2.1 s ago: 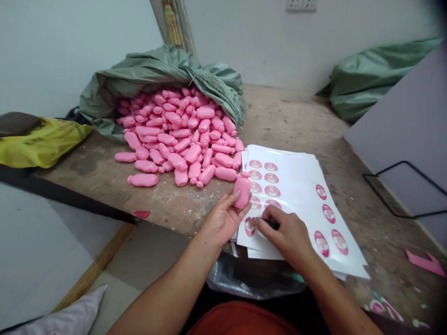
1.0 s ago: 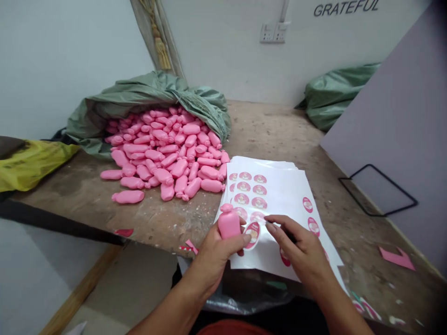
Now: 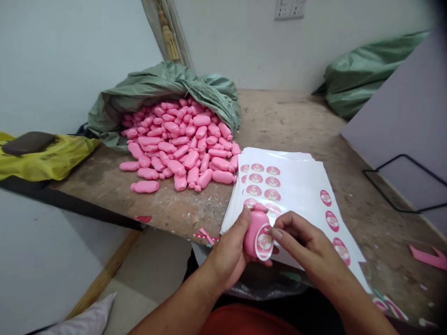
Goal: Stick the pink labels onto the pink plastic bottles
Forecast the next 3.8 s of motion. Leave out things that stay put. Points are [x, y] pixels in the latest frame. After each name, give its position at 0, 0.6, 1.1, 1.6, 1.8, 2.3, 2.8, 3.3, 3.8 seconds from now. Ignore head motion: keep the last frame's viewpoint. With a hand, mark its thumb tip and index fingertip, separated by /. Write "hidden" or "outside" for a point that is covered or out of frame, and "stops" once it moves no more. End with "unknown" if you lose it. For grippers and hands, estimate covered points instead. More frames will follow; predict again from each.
pink plastic bottle: [257, 233] [259, 236] [260, 236] [260, 235] [261, 233] [263, 234] [265, 239] [263, 304] hidden
black tweezers: hidden hidden hidden hidden [291, 237] [287, 226] [291, 231] [320, 251] hidden
left hand: [247, 207]/[267, 212] [249, 211]/[270, 216] [254, 216]/[272, 221] [272, 232]/[270, 218] [269, 229]/[271, 218] [278, 246]/[277, 226] [282, 261]/[278, 225] [253, 309]/[283, 300] [235, 315]/[237, 309]
right hand: [273, 229]/[276, 237] [268, 230]/[281, 236] [269, 228]/[282, 237] [272, 228]/[283, 236] [273, 229]/[278, 231] [271, 225]/[276, 224] [273, 227]/[280, 222] [305, 253]/[307, 258] [284, 328]/[279, 326]

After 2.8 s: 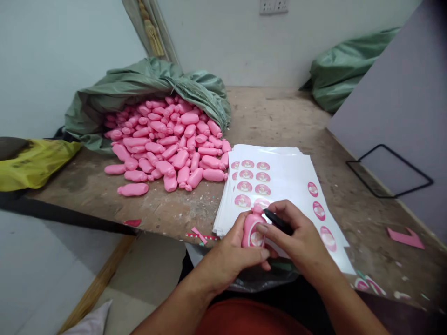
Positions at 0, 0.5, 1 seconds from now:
pink plastic bottle: [254, 232] [254, 293] hidden
black tweezers: [278, 221] [305, 238] hidden
left hand: [270, 251]/[266, 217] [245, 299]/[273, 288] [230, 307]/[232, 301]
right hand: [261, 219]/[268, 215] [291, 242]/[294, 246] [277, 313]/[272, 312]

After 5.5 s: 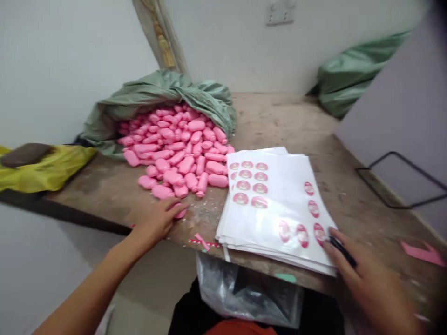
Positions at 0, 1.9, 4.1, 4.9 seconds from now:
pink plastic bottle: [177, 211] hidden hidden [273, 207]
black tweezers: hidden [296, 152] [282, 148] [334, 246]
stack of white label sheets: [276, 205] [270, 205] [266, 202] [274, 201]
left hand: [174, 216]/[190, 205] [293, 249]/[291, 248] [290, 238]/[291, 242] [284, 212]/[281, 207]

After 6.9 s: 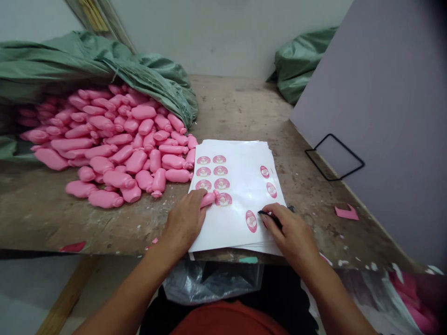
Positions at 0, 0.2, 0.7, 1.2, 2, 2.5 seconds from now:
pink plastic bottle: [207, 199] [212, 203] [230, 216] [225, 215] [229, 228] [230, 230]
pink oval label: [251, 221] [251, 221] [251, 221] [249, 217] [225, 239] [224, 238]
black tweezers: [272, 218] [269, 219] [267, 216] [264, 216] [255, 222] [255, 223]
left hand: [205, 205]/[207, 194] [212, 212]/[220, 196] [244, 216]/[240, 205] [237, 209]/[231, 198] [216, 200]/[238, 205] [219, 205]/[237, 206]
right hand: [266, 217]/[262, 214] [262, 217]/[259, 215] [260, 215]/[260, 214] [254, 213]/[262, 215] [244, 222]/[241, 215] [242, 222]/[240, 217]

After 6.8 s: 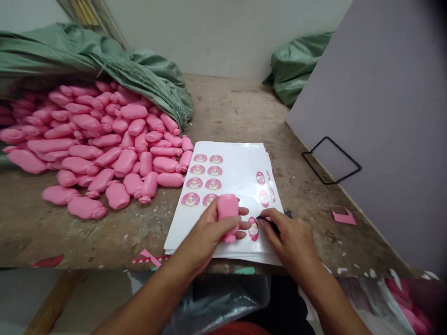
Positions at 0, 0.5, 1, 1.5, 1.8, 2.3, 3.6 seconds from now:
pink plastic bottle: [228, 217] [231, 217] [226, 215] [227, 216] [226, 216] [236, 236] [235, 248]
pink oval label: [254, 229] [254, 229] [254, 229] [254, 229] [252, 229] [249, 241] [241, 250]
black tweezers: [270, 223] [269, 223] [270, 223] [271, 224] [272, 226] [277, 231] [272, 236]
left hand: [238, 215]/[235, 203] [245, 214]/[243, 204] [237, 207]/[234, 199] [235, 205]/[234, 200] [236, 206]/[236, 200] [226, 206]/[245, 203] [228, 219]/[248, 214]
right hand: [262, 222]/[260, 219] [263, 221]/[262, 222] [262, 222]/[264, 222] [263, 223]/[264, 222] [259, 221]/[266, 227] [261, 232]/[255, 217] [250, 238]/[247, 226]

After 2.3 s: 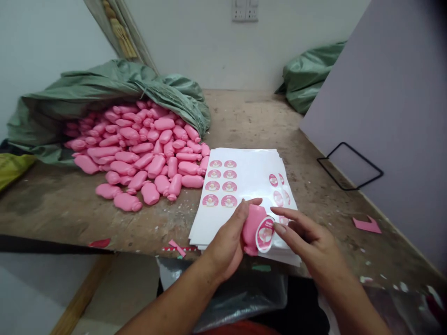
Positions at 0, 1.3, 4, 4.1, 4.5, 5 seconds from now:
pink plastic bottle: [254, 229] [253, 239] hidden hidden hidden hidden
pink plastic bottle: [127, 202] [127, 202] [123, 207] [123, 204] [151, 199] [265, 215]
pink oval label: [265, 234] [258, 243] hidden hidden hidden hidden
black tweezers: [292, 226] [287, 231] [288, 218] [290, 218] [311, 235] [298, 220]
left hand: [245, 201]/[262, 201] [247, 213]/[264, 211] [129, 208]/[140, 202] [127, 207]/[139, 198] [178, 196]/[175, 191] [280, 211]/[278, 202]
right hand: [277, 226]/[271, 215] [267, 231]/[264, 223] [292, 224]/[286, 219] [294, 223]/[288, 219] [306, 232]/[301, 223] [293, 218]/[289, 216]

